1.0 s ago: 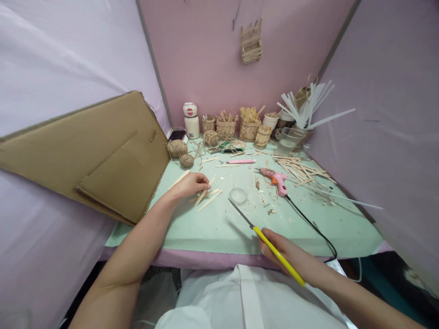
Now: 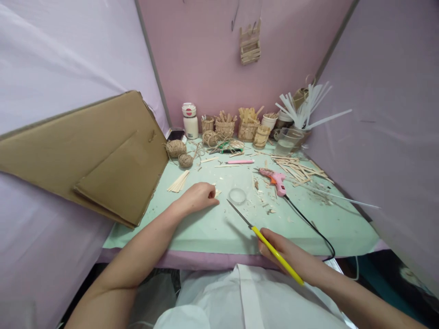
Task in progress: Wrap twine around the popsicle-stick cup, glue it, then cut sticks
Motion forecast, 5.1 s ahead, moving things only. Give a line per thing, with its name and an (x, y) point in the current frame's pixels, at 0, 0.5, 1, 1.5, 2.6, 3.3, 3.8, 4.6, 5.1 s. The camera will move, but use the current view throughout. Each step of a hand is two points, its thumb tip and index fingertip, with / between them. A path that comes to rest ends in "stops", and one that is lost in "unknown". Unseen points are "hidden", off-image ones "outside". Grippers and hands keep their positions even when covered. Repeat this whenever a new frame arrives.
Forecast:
yellow-handled scissors: (263, 238) (261, 237) (268, 228) (272, 231) (268, 232) (268, 232) (272, 234) (277, 231) (275, 232)
wooden popsicle stick: (213, 195) (218, 201) (225, 208) (247, 222) (248, 227) (250, 228) (244, 228) (239, 220) (235, 219)
left hand: (217, 198)/(213, 199) (211, 196)/(213, 199) (234, 196)/(231, 196) (252, 210)/(247, 209) (253, 214)/(249, 210) (254, 215)/(249, 211) (251, 216)/(250, 211) (249, 208)/(249, 209) (247, 203)/(249, 209)
right hand: (257, 247)/(271, 249) (254, 245)/(270, 250) (259, 232)/(265, 241) (267, 235)/(268, 246) (261, 234)/(265, 247) (262, 235)/(263, 248) (266, 236)/(272, 252) (268, 232)/(273, 246) (266, 234)/(272, 247)

